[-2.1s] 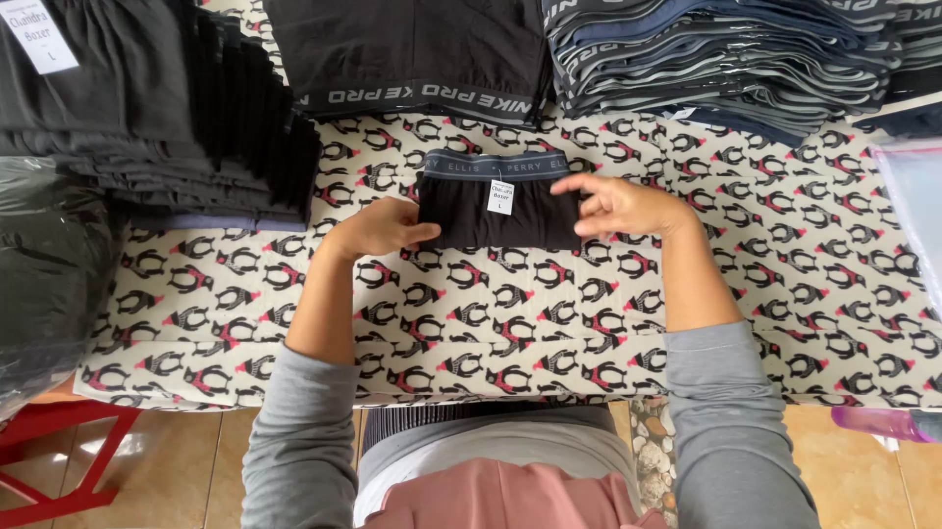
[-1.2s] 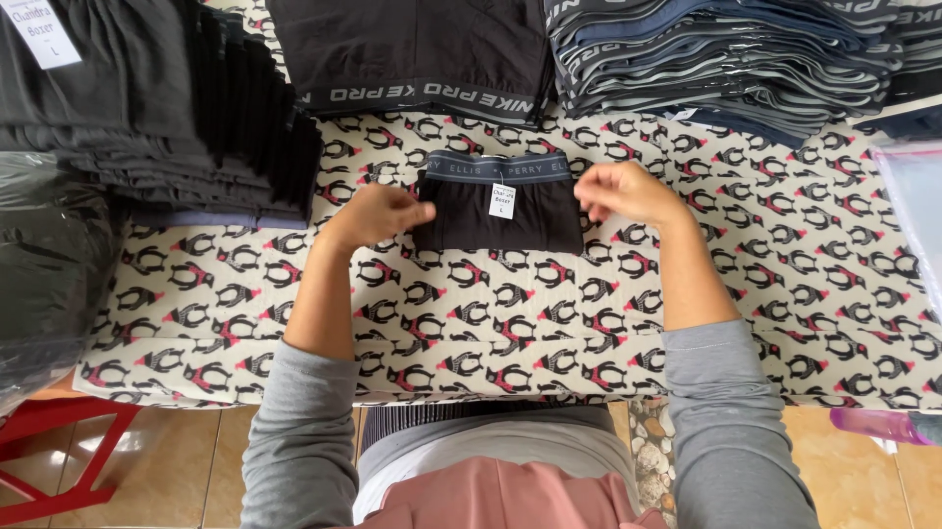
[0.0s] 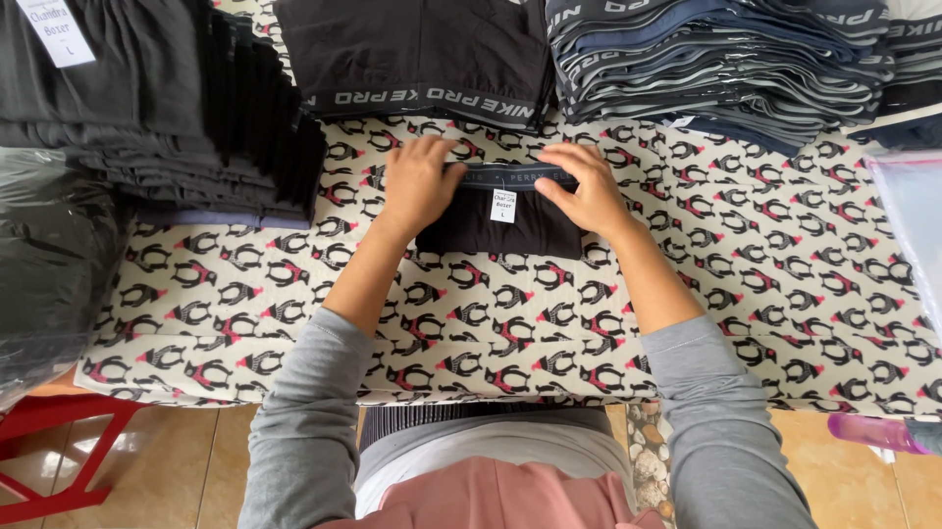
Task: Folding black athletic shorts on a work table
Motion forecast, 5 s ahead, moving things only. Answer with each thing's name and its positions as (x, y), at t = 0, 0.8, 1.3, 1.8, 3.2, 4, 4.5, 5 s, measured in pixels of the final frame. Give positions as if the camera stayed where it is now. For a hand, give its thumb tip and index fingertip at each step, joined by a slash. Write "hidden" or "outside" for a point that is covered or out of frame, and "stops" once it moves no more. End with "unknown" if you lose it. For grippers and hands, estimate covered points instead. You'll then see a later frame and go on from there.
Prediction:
left hand: (464, 168)/(457, 144) (490, 186)/(490, 159) (489, 187)/(490, 166) (506, 226)/(489, 183) (465, 265)/(481, 206) (476, 241)/(462, 230) (489, 238)/(488, 202) (489, 237)/(496, 199)
right hand: (536, 182)/(536, 156) (535, 172)/(539, 163) (535, 168)/(540, 160) (528, 177)/(525, 175) (518, 253)/(526, 190) (537, 245)/(534, 240) (511, 213)/(509, 209) (519, 187)/(515, 172)

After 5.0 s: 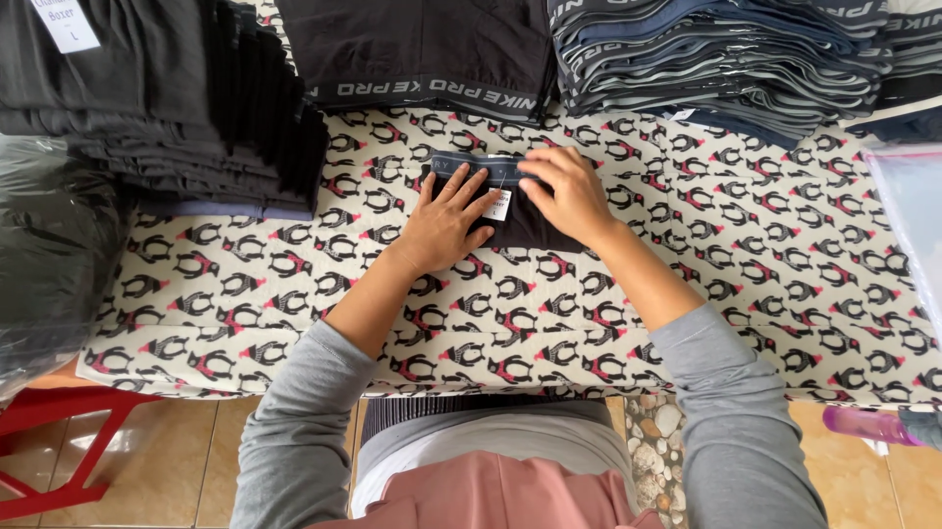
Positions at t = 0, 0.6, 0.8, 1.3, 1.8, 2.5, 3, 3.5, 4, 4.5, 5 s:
left hand: (491, 231)/(498, 193) (490, 233)/(500, 192) (490, 233)/(499, 189) (439, 170)/(428, 163) (439, 171)/(426, 160) (508, 224)/(503, 185) (506, 225)/(502, 185) (508, 224)/(502, 184) (485, 240)/(485, 184) (442, 243)/(454, 209) (448, 243)/(452, 234)
right hand: (521, 181)/(518, 167) (504, 163)/(508, 158) (503, 161)/(510, 157) (500, 163)/(499, 161) (499, 160)/(499, 157) (541, 159)/(553, 153) (559, 160)/(571, 164) (504, 217)/(521, 177) (511, 223)/(530, 171) (518, 228)/(530, 174) (535, 248)/(518, 236)

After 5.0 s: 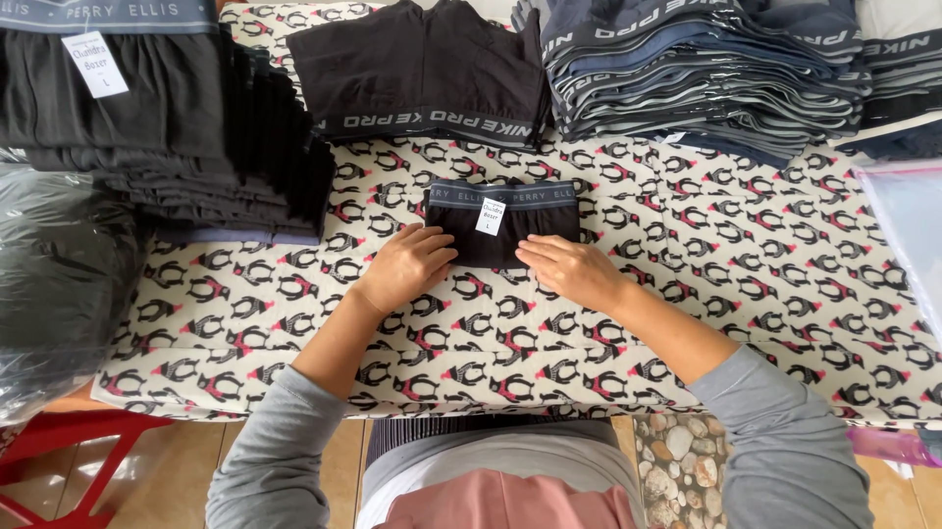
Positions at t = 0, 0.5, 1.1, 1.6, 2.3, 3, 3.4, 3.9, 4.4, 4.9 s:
folded black Perry Ellis boxers with white tag: (502, 225) (503, 225) (503, 227) (503, 227) (501, 224) (501, 224) (439, 256) (273, 291) (230, 282) (218, 291)
left hand: (450, 265)/(453, 255) (484, 236)/(483, 199) (444, 206)/(444, 186) (437, 207)/(413, 192) (431, 202)/(415, 183) (429, 214)/(444, 194) (359, 242)/(376, 217) (180, 268)/(198, 247) (151, 256)/(154, 247) (187, 263)/(174, 255)
right hand: (535, 268)/(518, 257) (524, 214)/(515, 192) (558, 217)/(558, 189) (564, 207)/(567, 198) (563, 204)/(582, 193) (565, 224)/(553, 205) (505, 262)/(487, 227) (347, 305)/(323, 274) (285, 295)/(270, 264) (277, 286)/(260, 262)

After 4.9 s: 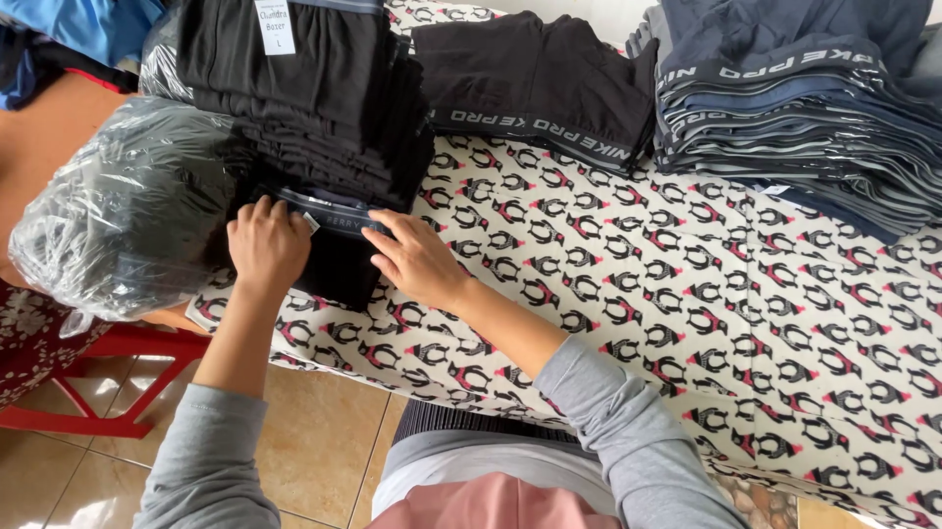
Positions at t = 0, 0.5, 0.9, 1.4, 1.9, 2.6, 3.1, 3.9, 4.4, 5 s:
black Nike Pro shorts: (534, 87) (534, 87) (534, 87) (534, 82) (542, 91) (566, 186) (569, 259) (563, 268) (571, 273) (573, 273)
left hand: (294, 218)/(284, 208) (364, 211)/(347, 199) (512, 186)/(510, 150) (524, 154)/(522, 124) (517, 144)/(523, 118) (505, 249)/(515, 250) (499, 313)/(504, 316) (614, 346)/(627, 302) (613, 347)/(636, 305) (615, 347)/(636, 306)
right hand: (373, 255)/(362, 230) (426, 235)/(424, 220) (590, 160)/(595, 139) (606, 167)/(614, 146) (625, 175)/(618, 178) (700, 285)/(688, 284) (696, 362)/(685, 365) (682, 232)/(701, 228) (717, 238)/(733, 230) (609, 235)/(601, 206)

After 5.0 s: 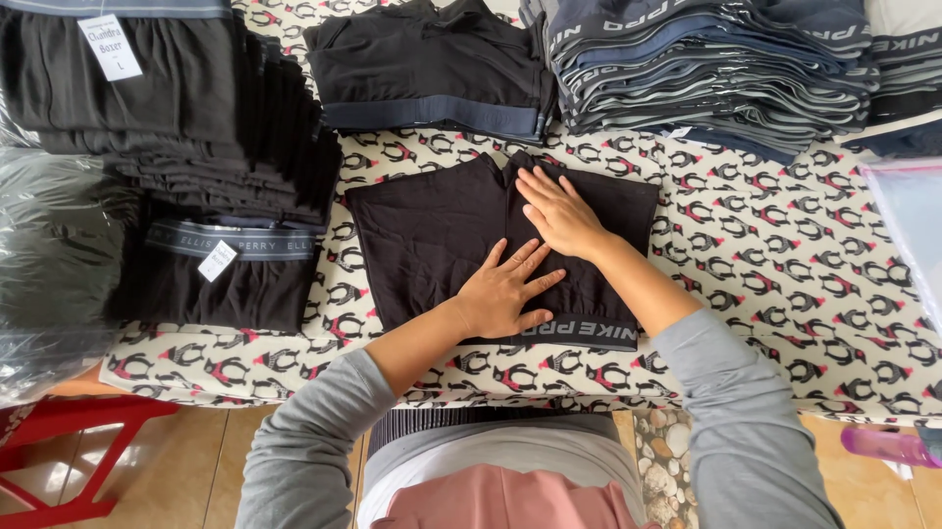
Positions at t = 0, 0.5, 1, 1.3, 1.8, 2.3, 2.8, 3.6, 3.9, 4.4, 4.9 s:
left hand: (550, 317)/(564, 272) (485, 239)/(488, 206) (469, 204)/(454, 170) (446, 218)/(425, 185) (437, 263)/(398, 216) (452, 274)/(459, 236) (506, 344)/(518, 301) (529, 344)/(552, 312) (529, 344)/(555, 313) (536, 346)/(553, 313) (556, 319)/(569, 284)
right hand: (527, 208)/(515, 180) (500, 209)/(517, 172) (495, 220)/(516, 177) (492, 223)/(514, 177) (480, 253)/(504, 199) (484, 319)/(481, 265) (555, 251)/(558, 211) (529, 165)/(537, 155) (536, 207)/(530, 190) (559, 234)/(561, 196) (620, 193)/(633, 173)

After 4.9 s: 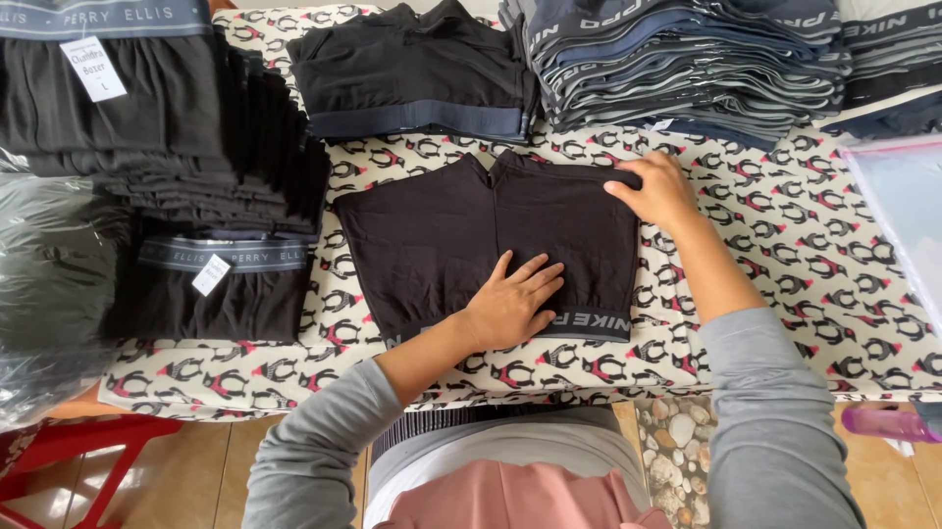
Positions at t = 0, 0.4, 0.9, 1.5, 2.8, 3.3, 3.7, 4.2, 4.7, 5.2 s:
black Nike Pro shorts: (493, 248) (492, 249) (470, 251) (460, 252) stops
left hand: (552, 314)/(562, 280) (550, 317)/(569, 289) (550, 318)/(569, 291) (549, 322)/(538, 306) (559, 337)/(580, 323) (562, 336)/(581, 323) (559, 336)/(568, 321) (558, 341)/(579, 316) (569, 342)/(554, 324) (538, 298)/(510, 309)
right hand: (608, 188)/(620, 168) (632, 186)/(642, 191) (549, 150)/(557, 155) (536, 162)/(538, 164) (518, 180)/(515, 165) (510, 171)/(515, 160) (500, 208)/(518, 209) (518, 214)/(507, 207) (510, 220)/(525, 185) (471, 269)/(476, 221)

